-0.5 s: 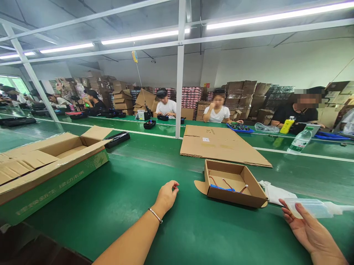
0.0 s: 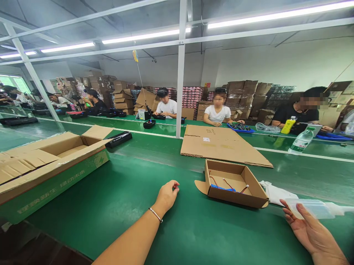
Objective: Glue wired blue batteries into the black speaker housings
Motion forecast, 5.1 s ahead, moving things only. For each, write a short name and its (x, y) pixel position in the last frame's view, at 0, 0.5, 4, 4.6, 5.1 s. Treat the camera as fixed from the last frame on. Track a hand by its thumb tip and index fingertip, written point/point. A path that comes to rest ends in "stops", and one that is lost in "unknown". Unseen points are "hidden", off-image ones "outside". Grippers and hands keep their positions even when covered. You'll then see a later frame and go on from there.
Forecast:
translucent plastic glue bottle: (314, 209) (314, 209) hidden (323, 212) (322, 212)
black speaker housing with two drivers: (119, 139) (119, 139) (154, 155) (182, 202) (182, 204)
left hand: (177, 189)/(179, 186) (179, 191)/(181, 189) (143, 155)/(148, 158) (170, 215)/(182, 239) (224, 186)/(222, 189)

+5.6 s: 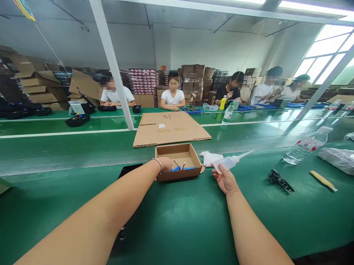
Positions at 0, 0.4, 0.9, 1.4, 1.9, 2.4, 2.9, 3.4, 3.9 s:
translucent plastic glue bottle: (226, 163) (225, 164) (225, 164) (224, 164) (224, 164) (225, 164) (224, 164) (225, 164) (176, 159)
blue battery with red wire: (175, 169) (163, 143) (121, 159) (126, 171) stops
left hand: (175, 169)/(170, 169) (162, 141)/(163, 142) (122, 163)/(123, 158) (124, 168)/(128, 168) (127, 166)/(130, 166) (126, 169)/(131, 167) (127, 172)/(130, 170) (128, 172)/(132, 169) (118, 197)/(125, 193)
right hand: (218, 164)/(216, 162) (218, 164)/(216, 162) (216, 166)/(215, 162) (215, 166)/(214, 162) (215, 166)/(214, 162) (215, 166)/(214, 162) (215, 166)/(214, 162) (216, 164)/(215, 162) (172, 175)/(180, 158)

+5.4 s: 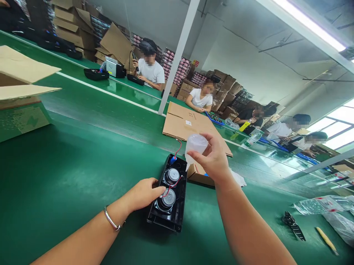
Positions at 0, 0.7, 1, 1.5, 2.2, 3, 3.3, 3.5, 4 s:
translucent plastic glue bottle: (195, 149) (194, 147) (186, 149) (180, 146) (175, 147) (177, 149) (180, 150) (182, 149) (187, 149)
right hand: (189, 154)/(199, 136) (191, 152)/(201, 132) (182, 155)/(192, 135) (174, 151)/(184, 133) (169, 151)/(177, 134) (172, 154)/(180, 137) (176, 154)/(185, 138) (178, 153)/(187, 138) (184, 153)/(194, 140)

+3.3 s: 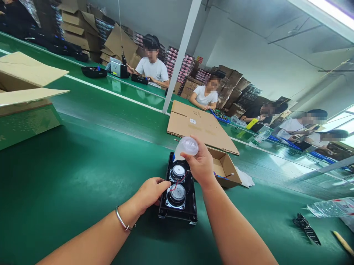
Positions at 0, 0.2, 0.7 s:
translucent plastic glue bottle: (186, 149) (188, 148) (193, 148)
right hand: (182, 154)/(191, 137) (184, 153)/(193, 137) (190, 152)/(201, 138)

